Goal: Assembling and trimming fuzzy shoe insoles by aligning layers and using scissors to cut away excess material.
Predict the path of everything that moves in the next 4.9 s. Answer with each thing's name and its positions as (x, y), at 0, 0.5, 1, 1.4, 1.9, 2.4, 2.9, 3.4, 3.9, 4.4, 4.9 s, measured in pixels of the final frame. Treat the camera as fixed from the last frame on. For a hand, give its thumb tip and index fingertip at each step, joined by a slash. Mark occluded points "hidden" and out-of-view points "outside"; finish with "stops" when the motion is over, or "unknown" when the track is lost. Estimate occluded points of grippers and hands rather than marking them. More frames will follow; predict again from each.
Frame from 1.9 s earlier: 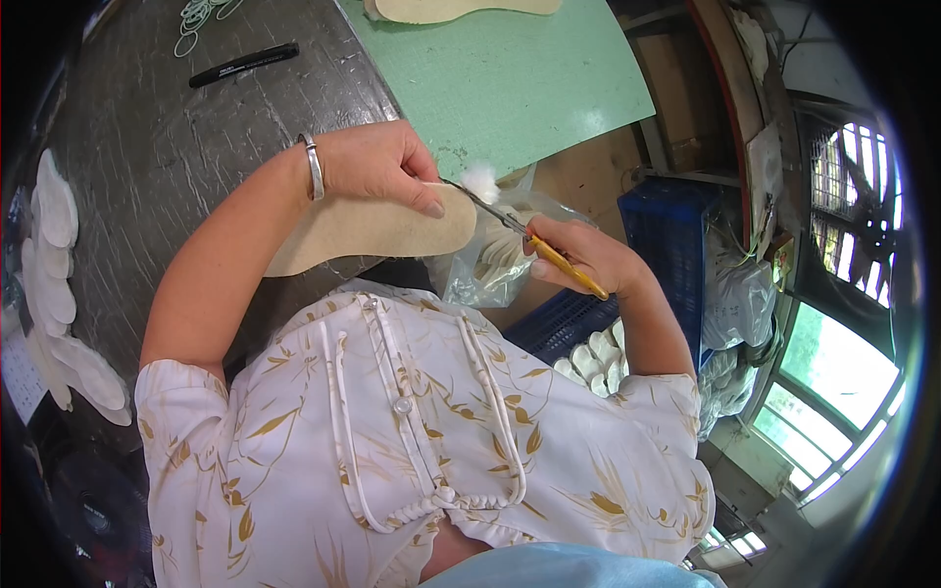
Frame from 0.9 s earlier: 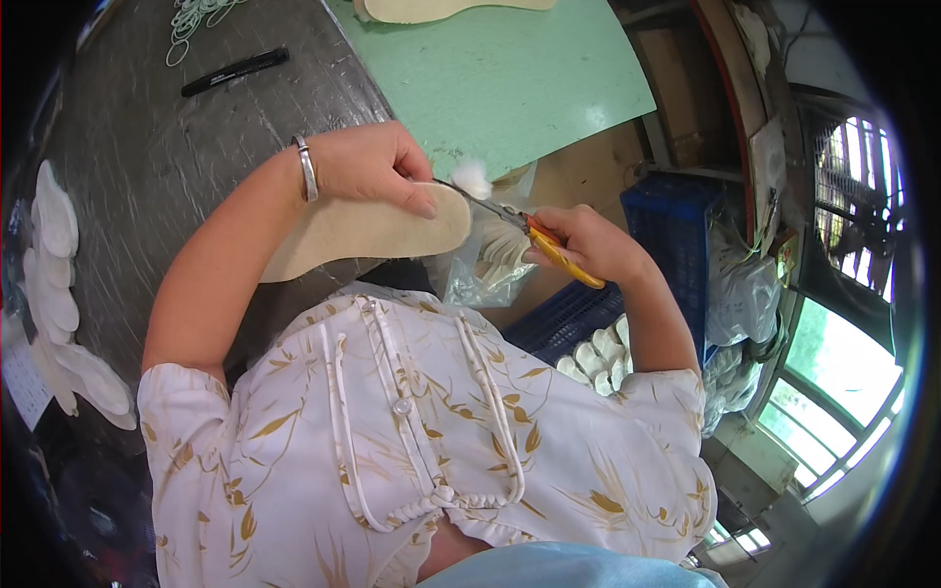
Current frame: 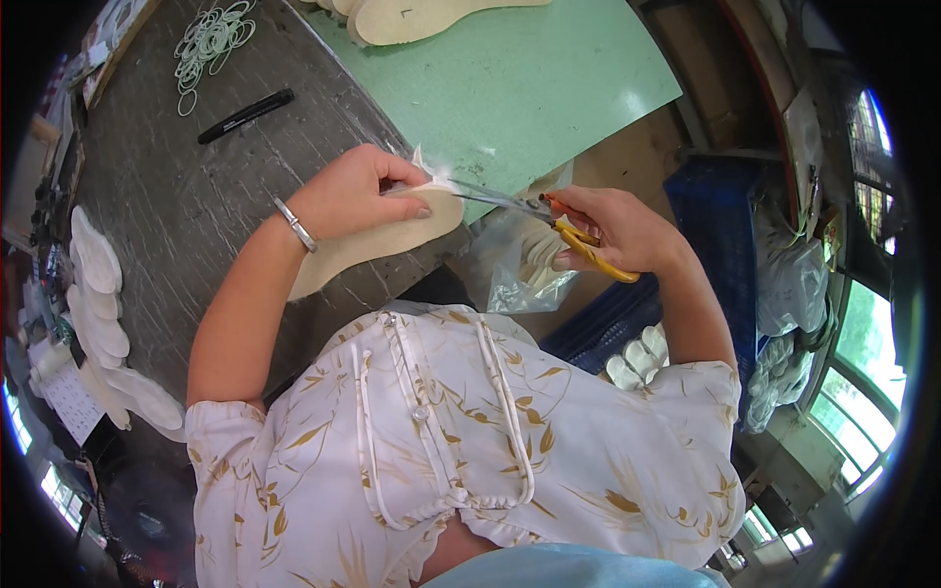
beige insole with white fuzzy lining: (370, 240) (355, 250) (360, 248) (359, 238) (279, 226) (256, 240) (266, 241) (274, 240) (287, 236) (276, 217) (281, 214)
scissors with yellow and orange handles: (547, 216) (528, 212) (525, 211) (566, 130) (409, 221) (350, 194) (373, 187) (403, 183) (412, 172) (369, 179) (322, 180)
white fuzz scrap: (431, 165) (430, 171) (433, 171) (456, 147) stops
left hand: (417, 212)/(423, 198) (423, 226)/(417, 212) (425, 226)/(411, 213) (402, 204)/(409, 187) (261, 173)/(265, 143) (203, 188)/(204, 152) (231, 188)/(234, 150) (248, 189)/(253, 148) (270, 184)/(278, 148) (199, 155)/(210, 119) (192, 168)/(194, 133)
right hand: (560, 257)/(559, 204) (544, 258)/(550, 207) (537, 250)/(541, 207) (550, 166)/(555, 168) (402, 288)/(425, 212) (345, 259)/(377, 175) (363, 254)/(401, 173) (395, 255)/(430, 159) (414, 246)/(444, 153) (364, 236)/(393, 165) (308, 247)/(354, 166)

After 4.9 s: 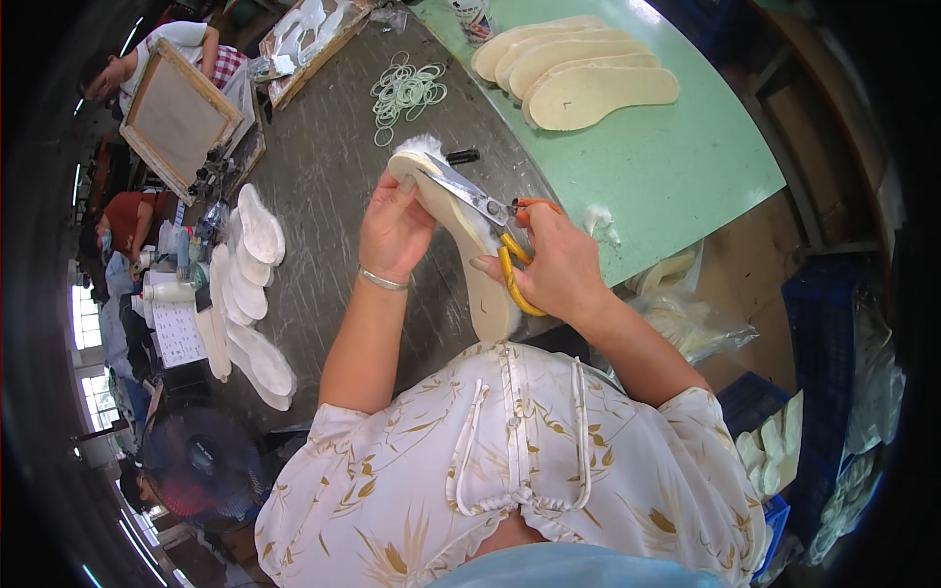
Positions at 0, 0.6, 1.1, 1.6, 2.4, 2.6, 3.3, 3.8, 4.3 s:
beige insole with white fuzzy lining: (468, 238) (475, 236) (485, 240) (494, 241) (492, 233) (435, 199) (407, 212) (414, 207) (421, 192)
scissors with yellow and orange handles: (503, 222) (504, 227) (529, 223) (561, 211) (621, 169) (661, 185) (619, 239) (780, 328) (644, 211)
left hand: (406, 183)/(412, 158) (419, 185)/(421, 161) (431, 184)/(437, 158) (446, 183)/(451, 155) (440, 169)/(444, 145) (334, 174)/(344, 144) (306, 220)/(312, 196) (315, 195)/(325, 179) (323, 204)/(322, 181)
right hand: (482, 268)/(527, 218) (479, 267)/(525, 218) (503, 270)/(550, 217) (544, 268)/(586, 207) (590, 228)/(625, 208) (632, 215)/(648, 218) (648, 248)/(648, 235) (772, 337)/(781, 336) (656, 226)/(661, 207)

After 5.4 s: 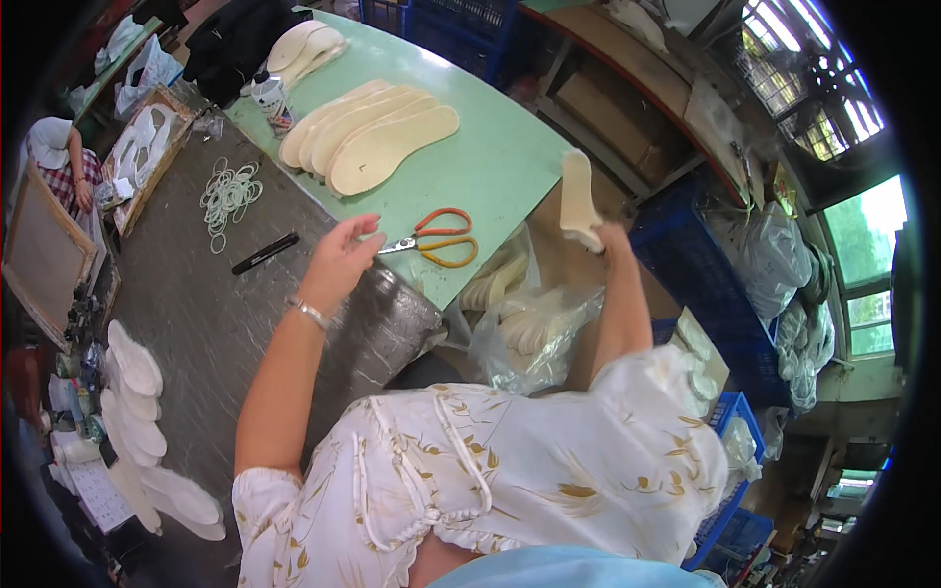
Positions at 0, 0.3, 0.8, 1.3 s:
beige insole with white fuzzy lining: (578, 198) (605, 268) (552, 255) (576, 150)
left hand: (375, 220)/(376, 205) (406, 274)/(405, 250) (385, 299)/(386, 282) (407, 306)/(407, 281)
right hand: (590, 226)/(596, 227) (621, 253)/(616, 253) (555, 246)/(550, 244) (580, 171)/(575, 159)

